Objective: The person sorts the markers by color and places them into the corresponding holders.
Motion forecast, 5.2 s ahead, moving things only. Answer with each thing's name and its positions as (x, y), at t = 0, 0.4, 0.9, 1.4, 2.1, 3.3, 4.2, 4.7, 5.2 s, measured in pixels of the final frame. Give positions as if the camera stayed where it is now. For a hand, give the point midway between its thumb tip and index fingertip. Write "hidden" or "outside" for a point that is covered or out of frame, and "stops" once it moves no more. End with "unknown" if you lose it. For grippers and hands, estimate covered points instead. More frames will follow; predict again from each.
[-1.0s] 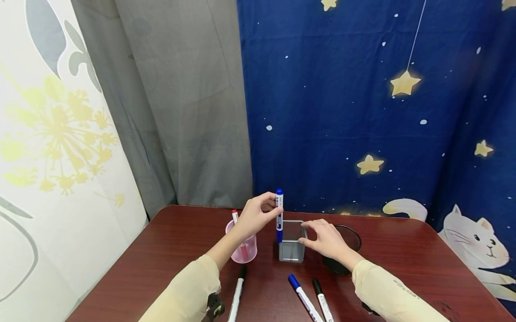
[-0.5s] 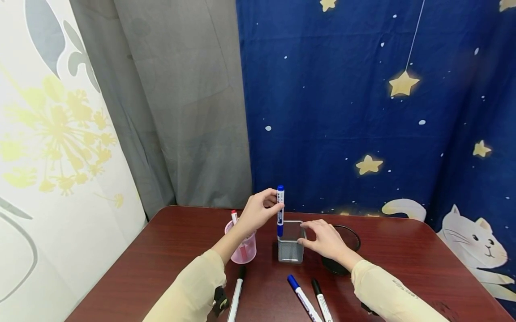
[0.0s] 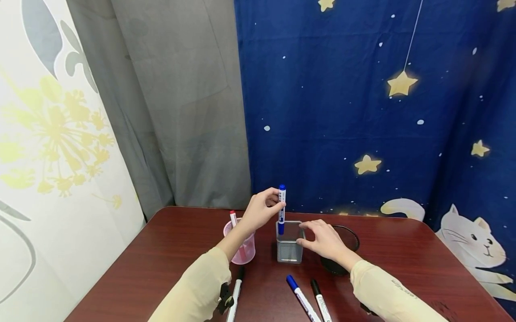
blue-capped white marker: (281, 210) (283, 211) (286, 240) stops
blue-capped white marker: (305, 301) (305, 301) (305, 301) (305, 301) (305, 301) (305, 301) (304, 302) (306, 312) (306, 316)
left hand: (280, 200) (282, 202) (280, 205) (274, 204) (290, 254) (302, 313) (309, 316) (303, 318) (302, 321)

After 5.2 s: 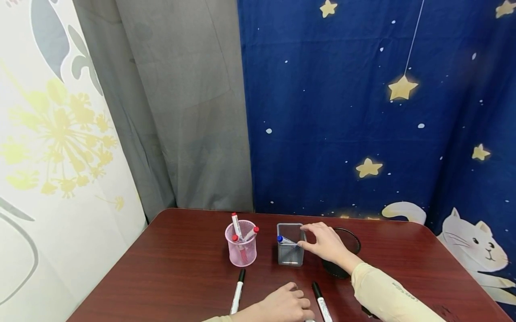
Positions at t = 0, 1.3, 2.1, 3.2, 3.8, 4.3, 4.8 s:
blue-capped white marker: (308, 318) (282, 283) (273, 262) (272, 240) (274, 231) (277, 223) (281, 219)
left hand: outside (281, 287) (273, 263) (271, 239) (272, 227) (274, 220) (278, 216)

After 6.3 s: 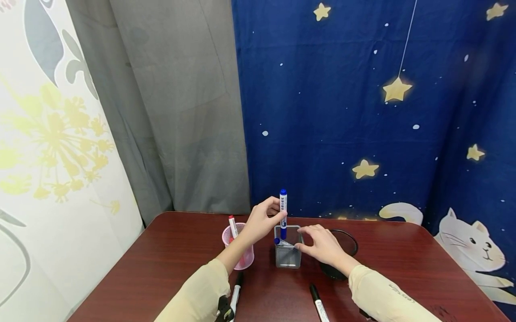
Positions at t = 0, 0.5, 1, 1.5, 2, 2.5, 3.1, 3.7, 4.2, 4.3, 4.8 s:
blue-capped white marker: (283, 215) (284, 215) (282, 216) (283, 239) stops
left hand: (281, 211) (281, 211) (279, 211) (277, 209) (267, 223) (258, 247) (253, 273) (243, 291) (231, 300) (230, 301) (238, 313)
right hand: (292, 240) (293, 240) (292, 239) (292, 240) (292, 240) (292, 240) (294, 238) (312, 229) (332, 229) (335, 230) (347, 239)

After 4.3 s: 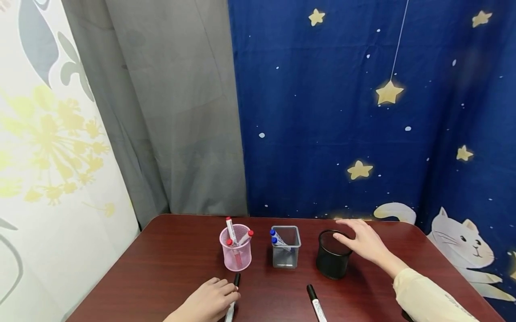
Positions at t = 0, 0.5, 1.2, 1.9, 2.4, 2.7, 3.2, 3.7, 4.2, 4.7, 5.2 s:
black-capped white marker: (232, 301) (232, 301) (234, 300) (239, 304) (247, 295) (253, 289) (264, 279) (278, 266) (287, 258) (300, 249) (308, 244)
left hand: (229, 302) (236, 314) (231, 317) (236, 306) (246, 299) (250, 292) (261, 281) (275, 268) (285, 259) (298, 250) (307, 242)
right hand: (331, 230) (343, 238) (344, 246) (343, 245) unknown

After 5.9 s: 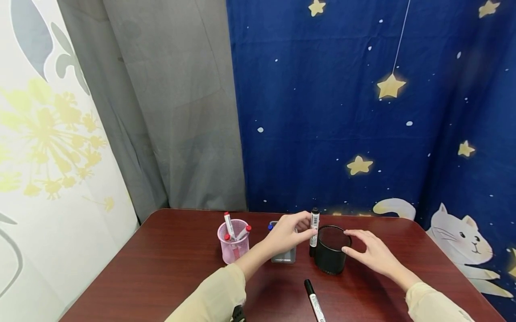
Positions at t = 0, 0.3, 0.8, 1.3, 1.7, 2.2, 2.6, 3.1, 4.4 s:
black-capped white marker: (314, 233) (317, 228) (320, 225) (323, 222) (325, 219) (331, 217) (330, 216) (328, 244) (328, 244)
left hand: (311, 230) (316, 225) (319, 222) (322, 218) (324, 216) (330, 214) (330, 215) (330, 218) (315, 321)

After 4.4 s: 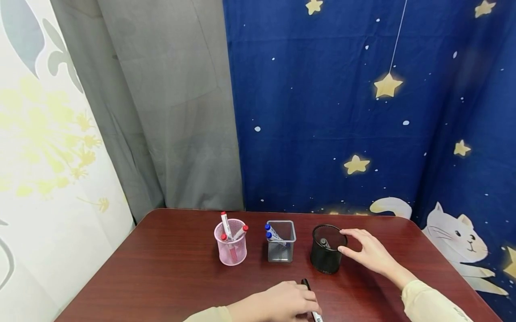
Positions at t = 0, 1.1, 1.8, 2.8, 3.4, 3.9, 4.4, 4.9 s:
black-capped white marker: (314, 307) (308, 294) (309, 294) (302, 298) (317, 313) (316, 307) (315, 296) (314, 288)
left hand: (312, 321) outside outside outside (318, 320) (317, 313) (316, 298) (316, 288)

